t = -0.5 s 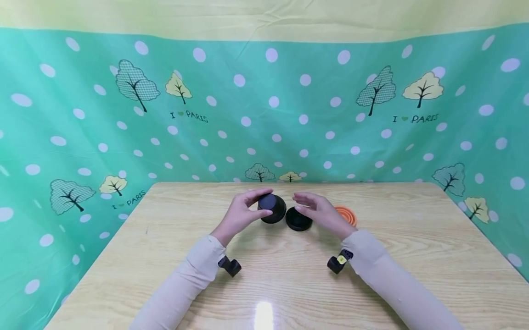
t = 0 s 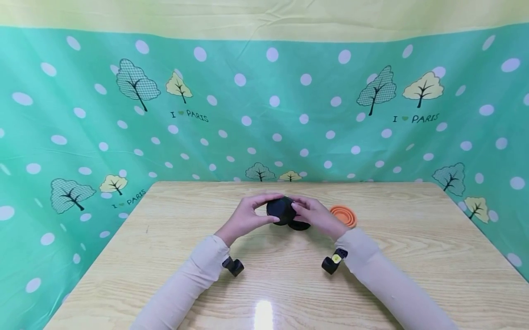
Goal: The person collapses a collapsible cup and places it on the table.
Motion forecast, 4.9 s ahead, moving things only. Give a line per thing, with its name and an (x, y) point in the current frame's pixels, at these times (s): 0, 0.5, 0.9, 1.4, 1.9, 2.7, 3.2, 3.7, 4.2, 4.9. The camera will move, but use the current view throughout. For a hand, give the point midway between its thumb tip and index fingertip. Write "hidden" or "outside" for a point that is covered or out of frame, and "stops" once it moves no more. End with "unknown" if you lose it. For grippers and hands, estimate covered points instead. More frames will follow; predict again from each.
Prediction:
black collapsible cup: (281, 210) (285, 210) (287, 213) (289, 219) (292, 220) (294, 218) (294, 216) (297, 213) (298, 212) (291, 213)
right hand: (287, 202) (292, 201) (292, 203) (294, 205) (293, 207) (294, 206) (294, 203) (299, 200) (299, 198) (295, 204)

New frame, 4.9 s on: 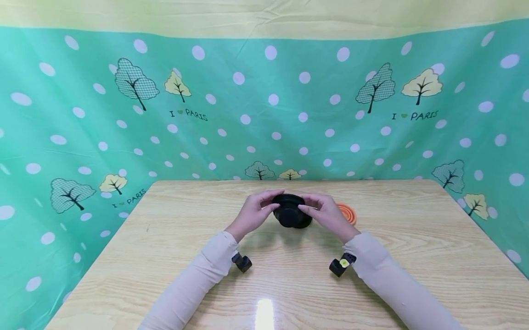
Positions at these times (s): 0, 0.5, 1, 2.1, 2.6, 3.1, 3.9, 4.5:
right hand: (295, 202) (290, 204) (285, 208) (294, 200) (294, 200) (293, 202) (290, 206) (295, 202)

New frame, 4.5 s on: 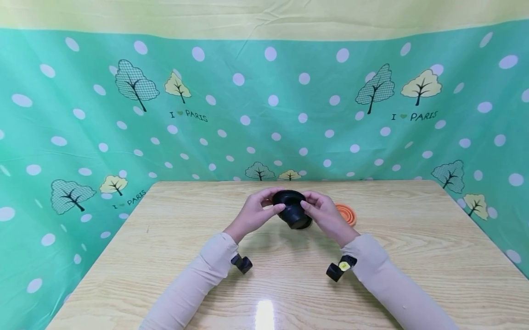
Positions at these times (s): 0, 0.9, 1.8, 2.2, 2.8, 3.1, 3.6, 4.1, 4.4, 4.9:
right hand: (296, 202) (285, 211) (292, 208) (293, 208) (290, 207) (288, 207) (292, 202) stops

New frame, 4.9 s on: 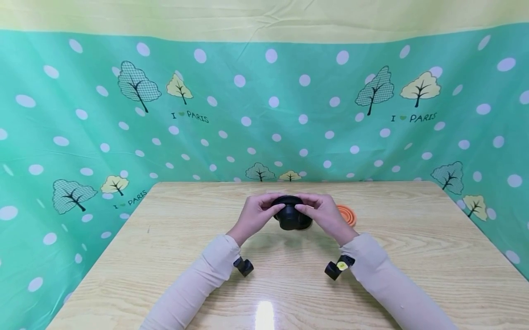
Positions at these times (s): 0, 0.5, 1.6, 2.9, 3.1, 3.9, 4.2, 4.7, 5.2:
right hand: (291, 202) (292, 205) (290, 208) (294, 197) (293, 199) (285, 213) (291, 209) (291, 204) (291, 202)

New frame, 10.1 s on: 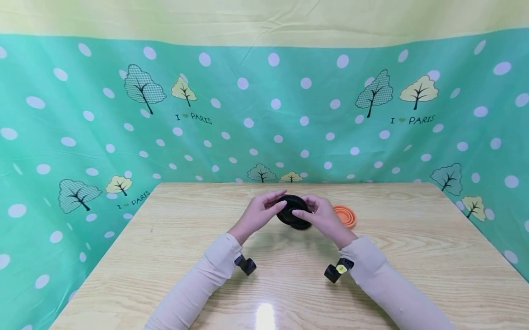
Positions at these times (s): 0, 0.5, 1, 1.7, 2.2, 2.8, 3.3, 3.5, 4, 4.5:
black collapsible cup: (291, 209) (293, 205) (293, 206) (294, 207) (293, 208) (292, 207) (291, 207) (292, 205) (286, 204) (274, 202)
left hand: (285, 198) (286, 198) (286, 199) (285, 204) (284, 204) (284, 206) (284, 204) (280, 199) (279, 203) (271, 202)
right hand: (290, 210) (293, 204) (292, 205) (293, 209) (292, 208) (295, 204) (294, 204) (293, 203) (288, 203) (295, 195)

